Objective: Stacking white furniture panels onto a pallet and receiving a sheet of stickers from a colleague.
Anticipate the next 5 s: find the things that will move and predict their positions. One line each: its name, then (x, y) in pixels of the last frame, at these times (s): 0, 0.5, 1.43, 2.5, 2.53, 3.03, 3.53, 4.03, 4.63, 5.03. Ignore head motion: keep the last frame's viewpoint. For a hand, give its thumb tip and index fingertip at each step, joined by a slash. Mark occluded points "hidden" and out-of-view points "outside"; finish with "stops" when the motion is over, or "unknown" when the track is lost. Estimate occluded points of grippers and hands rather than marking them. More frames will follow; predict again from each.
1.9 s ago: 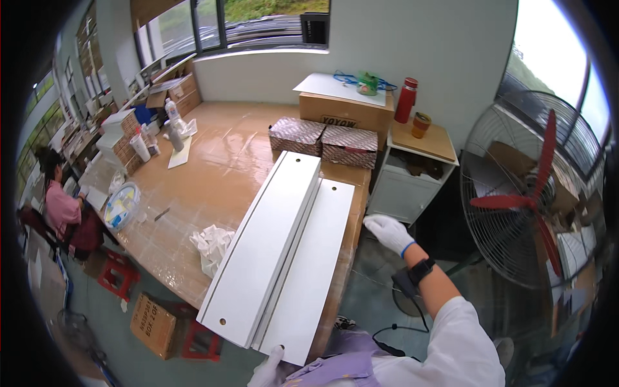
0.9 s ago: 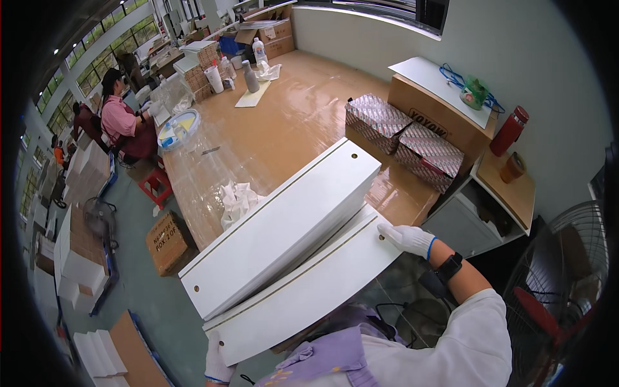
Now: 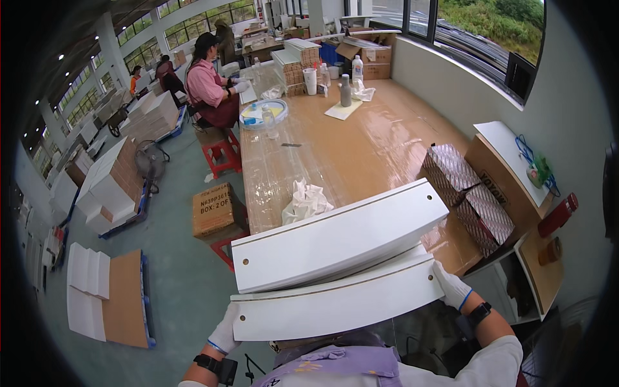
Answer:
bundle of white furniture panels: (337, 305) (337, 301) (333, 304) (251, 375) (244, 377) (182, 383) (122, 339) (99, 291) (96, 237) (92, 231)
left hand: (230, 303)/(249, 302) (232, 306)/(248, 306) (243, 299)/(258, 307) (178, 371)/(192, 368) (173, 375)/(187, 372) outside (115, 381)/(120, 377) (86, 321)/(92, 319) (82, 267)/(87, 267) (79, 261)/(84, 261)
right hand: (431, 281)/(433, 266) (435, 269)/(429, 266) (436, 256)/(423, 259) (354, 307)/(348, 304) (340, 310)/(335, 308) (199, 315)/(207, 318) (123, 272)/(135, 281) (110, 239)/(117, 247) (109, 192)/(114, 199) (101, 194)/(107, 198)

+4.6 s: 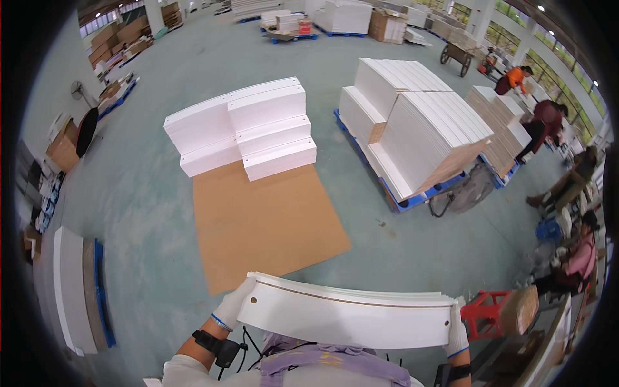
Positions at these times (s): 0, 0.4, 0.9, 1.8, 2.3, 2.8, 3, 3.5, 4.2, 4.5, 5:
bundle of white furniture panels: (346, 317) (356, 237) (370, 168) (298, 124) (278, 127) (274, 135) (283, 154) (276, 139) (278, 141) (284, 151) (287, 162)
left hand: (250, 280)/(260, 280) (263, 227)/(272, 231) (300, 177)/(303, 180) (250, 123)/(252, 131) (238, 123)/(239, 131) (234, 133)/(235, 141) (225, 131)/(227, 137) (263, 145)/(269, 146) (268, 144)/(272, 143) (291, 144)/(293, 142) (312, 150)/(312, 151)
right hand: (457, 306)/(441, 305) (440, 211)/(432, 220) (419, 141)/(415, 154) (340, 109)/(340, 122) (322, 113)/(321, 125) (323, 118)/(327, 129) (319, 114)/(322, 127) (337, 110)/(337, 122) (322, 118)/(319, 126) (326, 118)/(325, 126) (319, 89)/(317, 93)

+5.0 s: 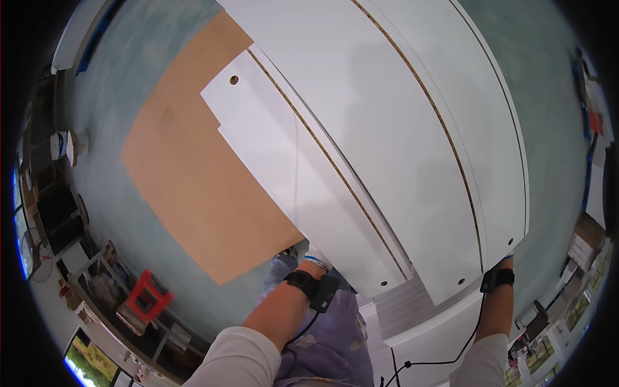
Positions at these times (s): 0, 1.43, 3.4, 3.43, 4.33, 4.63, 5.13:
bundle of white furniture panels: (311, 182) (316, 180) (299, 189) (297, 188) (287, 181) (292, 187) (282, 176)
left hand: (338, 238)/(344, 229) (233, 54)/(222, 63) (230, 99)/(252, 96) (229, 99)/(250, 95) (217, 84)/(237, 88) (231, 85)/(237, 87) (235, 89)/(238, 88)
right hand: (506, 224)/(497, 217) (374, 285)/(384, 270) (366, 261)/(362, 238) (367, 260)/(362, 237) (355, 260)/(347, 247) (362, 264)/(367, 250) (347, 259)/(343, 240)

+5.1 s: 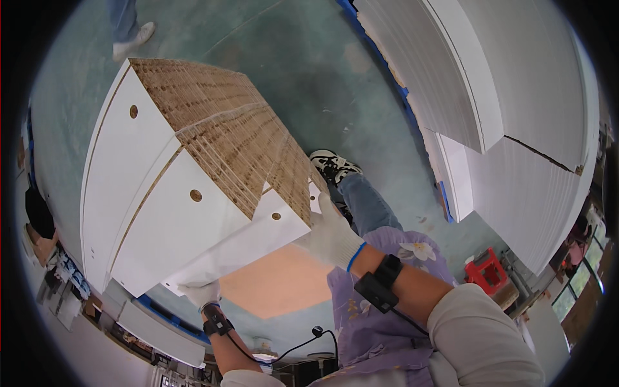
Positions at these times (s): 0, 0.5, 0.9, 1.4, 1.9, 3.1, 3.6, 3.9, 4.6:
bundle of white furniture panels: (237, 248) (245, 242) (239, 247) (243, 249) (248, 228) (229, 165) stops
left hand: (183, 273)/(188, 264) (181, 275)/(189, 259) (200, 263)/(194, 262) (195, 270)/(196, 261) (191, 275)/(194, 254) (204, 247)/(212, 235) (225, 232)/(220, 240) (204, 245)/(212, 244) (262, 202)/(263, 201)
right hand: (318, 205)/(293, 207) (300, 230)/(313, 187) (311, 226)/(314, 212) (309, 206)/(303, 199) (329, 176)/(312, 185) (337, 152)/(342, 165) (337, 155)/(344, 164) (327, 173)/(333, 183) (355, 146)/(350, 161)

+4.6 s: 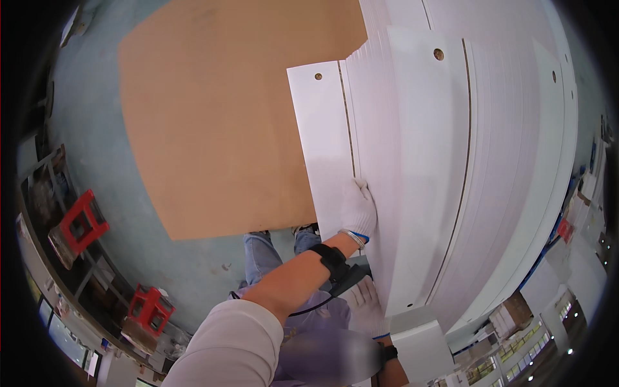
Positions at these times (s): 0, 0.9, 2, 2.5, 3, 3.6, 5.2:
bundle of white furniture panels: (429, 184) (429, 184) (429, 184) (429, 184) (429, 184) (367, 187) (348, 182)
left hand: (362, 184)/(359, 183) (297, 233)/(282, 237) (287, 238)/(270, 240) (286, 234)/(269, 237) (408, 62)/(363, 1) (441, 64)/(387, 25) (393, 45)/(369, 40)
right hand: (382, 292)/(365, 279) (356, 248)/(346, 264) (357, 268)/(354, 286) (357, 273)/(354, 291) (418, 307)/(400, 289) (397, 295)/(378, 286) (367, 270)/(364, 258)

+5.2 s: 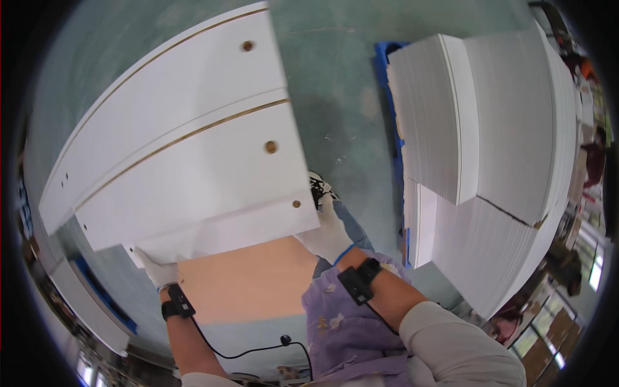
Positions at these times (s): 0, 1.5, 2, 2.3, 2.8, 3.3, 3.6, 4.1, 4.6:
bundle of white furniture panels: (224, 234) (239, 261) (243, 267) (243, 268) (238, 254) (228, 247) (244, 240) (249, 240) (240, 245)
right hand: (295, 215)/(292, 208) (347, 217)/(345, 204) (354, 218)/(344, 208) (355, 218)/(344, 211) (324, 226)/(323, 214) (315, 213)/(293, 210) (309, 215)/(285, 212) (317, 204)/(298, 206) (308, 211)/(294, 218)

